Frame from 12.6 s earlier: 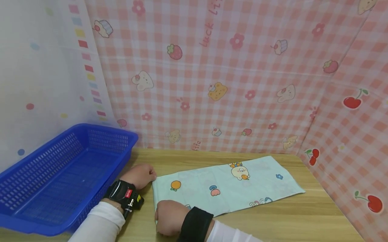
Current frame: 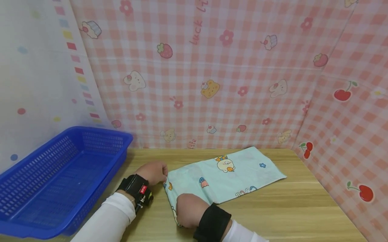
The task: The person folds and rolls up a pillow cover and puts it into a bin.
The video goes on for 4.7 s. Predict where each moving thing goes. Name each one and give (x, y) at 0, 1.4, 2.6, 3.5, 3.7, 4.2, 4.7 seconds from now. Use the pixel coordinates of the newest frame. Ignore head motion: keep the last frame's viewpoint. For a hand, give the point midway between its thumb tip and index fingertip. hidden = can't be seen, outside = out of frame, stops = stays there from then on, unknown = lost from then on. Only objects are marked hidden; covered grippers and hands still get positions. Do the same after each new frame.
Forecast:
right hand: (180, 213) (184, 213) (182, 215) (186, 211) stops

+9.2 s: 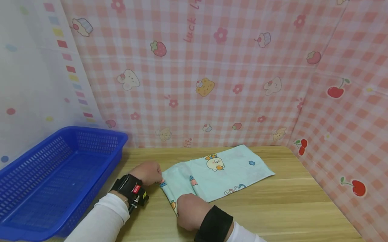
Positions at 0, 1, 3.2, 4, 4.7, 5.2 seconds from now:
mint green cartoon-print pillow cover: (213, 176) (214, 177) (205, 179) stops
left hand: (159, 177) (163, 175) (153, 175) (150, 178) (155, 178) (156, 176)
right hand: (182, 213) (187, 211) (167, 212) (161, 220) (172, 212) (173, 211)

